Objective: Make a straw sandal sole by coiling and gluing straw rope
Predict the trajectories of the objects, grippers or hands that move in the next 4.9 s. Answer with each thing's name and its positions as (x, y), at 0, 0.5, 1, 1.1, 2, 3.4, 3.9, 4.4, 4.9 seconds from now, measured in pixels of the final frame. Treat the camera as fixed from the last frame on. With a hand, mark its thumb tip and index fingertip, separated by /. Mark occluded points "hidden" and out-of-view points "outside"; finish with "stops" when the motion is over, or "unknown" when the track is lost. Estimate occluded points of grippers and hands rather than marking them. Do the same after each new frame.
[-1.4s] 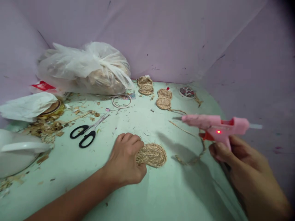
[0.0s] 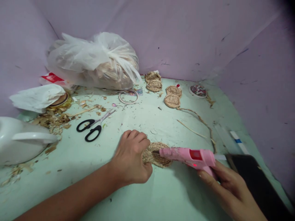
pink hot glue gun: (194, 158) (189, 152) (188, 152) (192, 151) (196, 152) hidden (210, 120) stops
right hand: (198, 172)/(195, 173) (194, 164)/(196, 170) (193, 163)/(191, 164) (196, 163)/(192, 160) (198, 165)/(195, 162) unknown

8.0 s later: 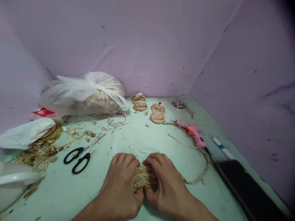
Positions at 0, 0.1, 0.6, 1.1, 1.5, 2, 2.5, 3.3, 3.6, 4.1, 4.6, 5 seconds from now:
right hand: (151, 186)/(144, 168) (151, 186)/(144, 167) (148, 185)/(142, 165) (149, 184)/(143, 166) (149, 186)/(142, 177) (148, 183)/(140, 180) (149, 185)/(141, 178) stops

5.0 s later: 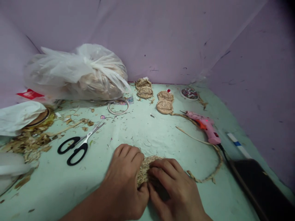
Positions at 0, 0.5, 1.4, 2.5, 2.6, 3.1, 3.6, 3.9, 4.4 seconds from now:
coiled straw sandal sole: (144, 171) (144, 171) (140, 173) (145, 182) (146, 186) (145, 191) (146, 185) (145, 185) (127, 174)
left hand: (141, 180)/(146, 171) (141, 182)/(146, 169) (133, 187)/(144, 166) (120, 152)/(127, 139) (120, 154)/(125, 147) (127, 197)/(124, 201) outside/(135, 204) (141, 210)/(144, 186) (122, 203)/(126, 190)
right hand: (154, 182)/(147, 174) (154, 182)/(150, 152) (151, 183)/(145, 155) (156, 194)/(153, 169) (162, 189)/(151, 171) (170, 192)/(169, 172) outside/(192, 209) (155, 214)/(147, 190) (185, 201)/(177, 188)

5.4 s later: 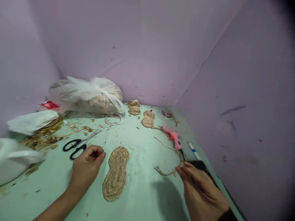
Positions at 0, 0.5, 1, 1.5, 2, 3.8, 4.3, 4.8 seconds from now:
braided straw rope: (180, 155) (180, 155) (179, 155) (139, 160) (138, 139) hidden (153, 199) (145, 181)
thin straw strand: (164, 145) (164, 145) (164, 145) (157, 153) (147, 164) (141, 157) (141, 157) (142, 152)
left hand: (106, 153)/(102, 153) (107, 153)/(104, 151) (106, 152)/(104, 150) (116, 146)/(118, 148) (76, 111)/(77, 113) (132, 188)/(134, 187) (125, 165)/(130, 158) (120, 149)/(122, 141)
right hand: (180, 169)/(183, 169) (193, 168)/(195, 156) (172, 173)/(168, 176) (132, 161)/(127, 156) (150, 146)/(146, 142) unknown

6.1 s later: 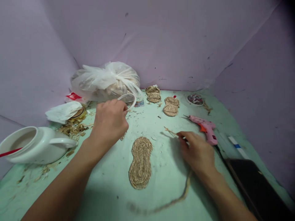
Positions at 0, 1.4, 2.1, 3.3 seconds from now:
braided straw rope: (188, 178) (207, 155) stops
thin white tape roll: (127, 102) hidden (144, 131) (142, 127)
thin straw strand: (174, 134) (184, 136) stops
left hand: (124, 113)/(126, 113) (135, 145)/(135, 147) (146, 138)/(144, 140) (131, 117)/(135, 118)
right hand: (182, 138)/(178, 135) (162, 158)/(150, 149) (160, 142)/(157, 133) (151, 133)/(146, 131)

